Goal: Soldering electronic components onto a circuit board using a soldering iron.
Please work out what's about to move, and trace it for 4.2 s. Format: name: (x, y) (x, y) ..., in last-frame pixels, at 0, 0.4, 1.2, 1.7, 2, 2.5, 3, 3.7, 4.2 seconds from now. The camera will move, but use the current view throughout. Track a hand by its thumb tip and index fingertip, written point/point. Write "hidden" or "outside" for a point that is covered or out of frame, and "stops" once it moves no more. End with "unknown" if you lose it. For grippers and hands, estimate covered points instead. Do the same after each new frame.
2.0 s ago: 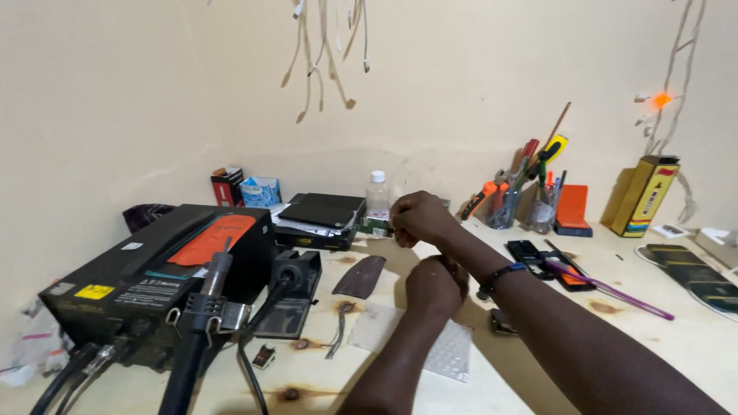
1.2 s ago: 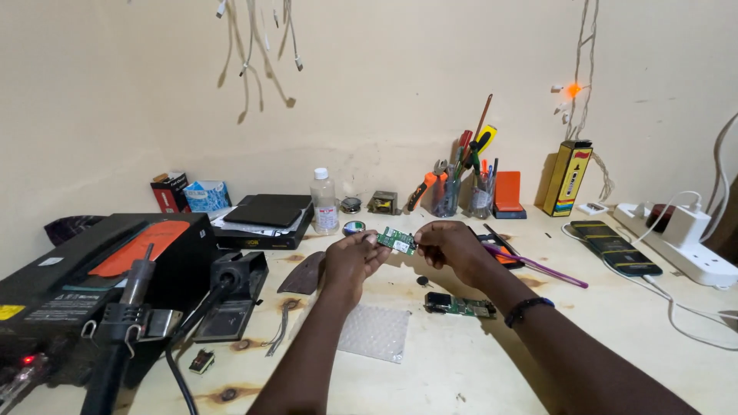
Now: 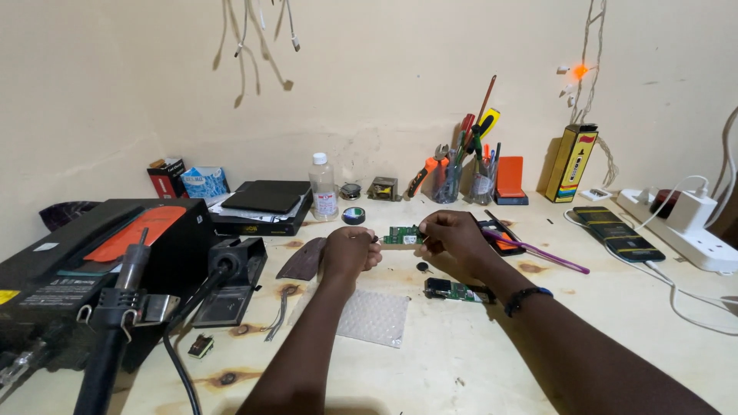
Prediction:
small green circuit board: (402, 235) (404, 245) stops
black soldering iron: (209, 284) (209, 284) (209, 284) (209, 284) (209, 284) (191, 304) (367, 162) (447, 210) (433, 216)
left hand: (371, 233)/(373, 235) (367, 238)/(373, 236) (375, 253)/(375, 243) (374, 254)/(376, 244) (377, 253)/(378, 246) (372, 257)/(375, 247) (372, 255)/(380, 250) stops
right hand: (423, 227)/(416, 229) (424, 231)/(418, 238) (423, 238)/(419, 242) (418, 245)/(414, 240) (366, 228)/(360, 222) (209, 309)/(196, 294) (350, 165)/(351, 169) (438, 209)/(436, 211) (422, 216)/(420, 213)

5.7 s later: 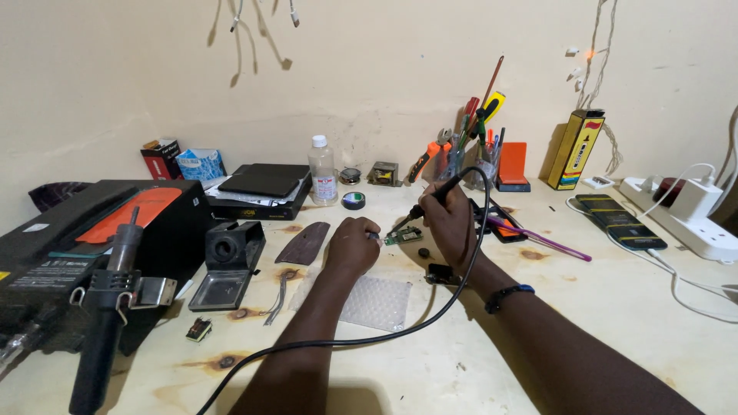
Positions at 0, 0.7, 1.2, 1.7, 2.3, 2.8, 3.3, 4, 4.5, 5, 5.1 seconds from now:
black soldering iron: (432, 199) (431, 201) (435, 198) (445, 196) (445, 194) (441, 185) (430, 194) stops
tiny component with thin wire leads: (376, 237) (375, 237) (375, 234) (377, 229) (376, 230) (387, 219) (397, 216) (401, 217) stops
left hand: (372, 239)/(376, 230) (373, 238)/(375, 230) (374, 237)/(375, 229) (373, 230)/(374, 225) (375, 234)/(374, 225) (390, 220)/(384, 212) (396, 221)/(391, 212) (395, 222)/(393, 213) (398, 221)/(394, 213) (402, 218)/(403, 213) (401, 216)/(403, 213)
right hand: (424, 199)/(421, 202) (422, 201)/(418, 204) (427, 196)/(424, 199) (441, 187)/(439, 192) (437, 188)/(436, 190) (422, 185)/(424, 178) (402, 211)/(407, 188) stops

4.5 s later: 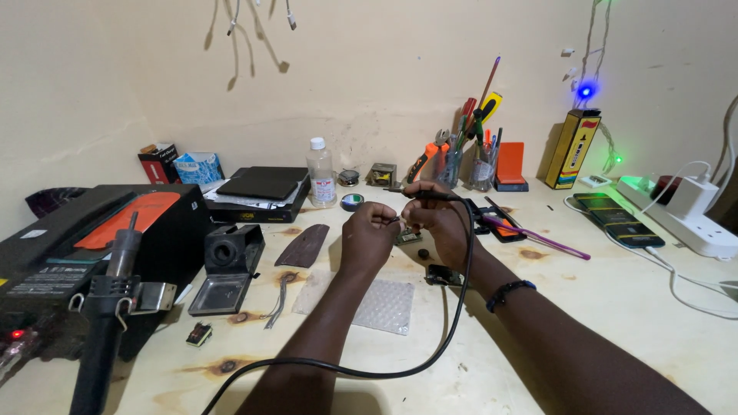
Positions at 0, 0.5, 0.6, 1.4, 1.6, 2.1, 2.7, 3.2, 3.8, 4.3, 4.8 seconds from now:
black soldering iron: (426, 194) (428, 195) (429, 195) (447, 186) (449, 191) (443, 196) (443, 196) (442, 195) (414, 204) (362, 252) (388, 242)
bundle of grey solder wire: (277, 303) (277, 303) (277, 303) (277, 303) (277, 303) (277, 303) (277, 303) (277, 303) (277, 303) (300, 280) (323, 257)
tiny component with thin wire leads: (399, 218) (404, 215) (404, 215) (376, 210) (371, 215) (372, 217) (371, 217) (372, 217) hidden hidden hidden
left hand: (396, 223)/(392, 214) (400, 219)/(401, 214) (400, 217)/(402, 214) (375, 215)/(376, 205) (367, 218)/(368, 208) (367, 221)/(368, 211) (369, 221)/(370, 211) (369, 221)/(370, 211) (295, 236)/(306, 235) (284, 279)/(280, 289) (319, 259)/(324, 248)
right hand: (405, 213)/(406, 189) (405, 215)/(408, 189) (405, 214)/(408, 189) (449, 171)/(432, 177) (454, 171)/(435, 185) (444, 179)/(430, 191) (443, 180)/(428, 191) (441, 180)/(428, 192) (390, 197)/(397, 201) (330, 252)/(330, 243) (365, 229)/(359, 232)

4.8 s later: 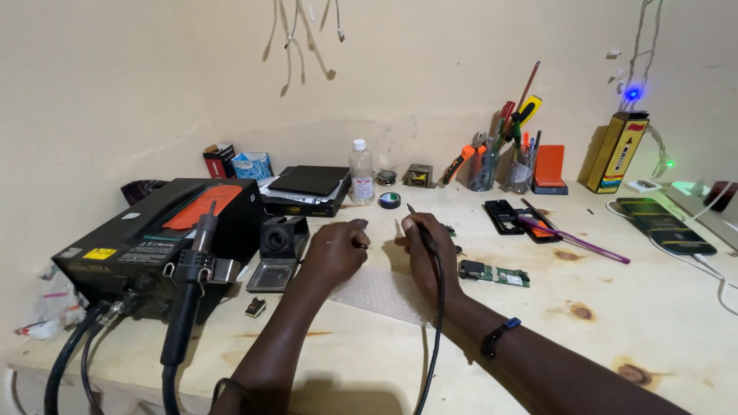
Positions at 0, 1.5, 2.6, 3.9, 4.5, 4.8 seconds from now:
black soldering iron: (424, 234) (441, 215) (432, 220) stops
bundle of grey solder wire: (363, 247) (383, 255) stops
left hand: (360, 248)/(365, 238) (362, 227)/(368, 223) (369, 230)/(376, 226) stops
right hand: (404, 221)/(398, 224) (424, 215)/(424, 216) (420, 211)/(418, 223) stops

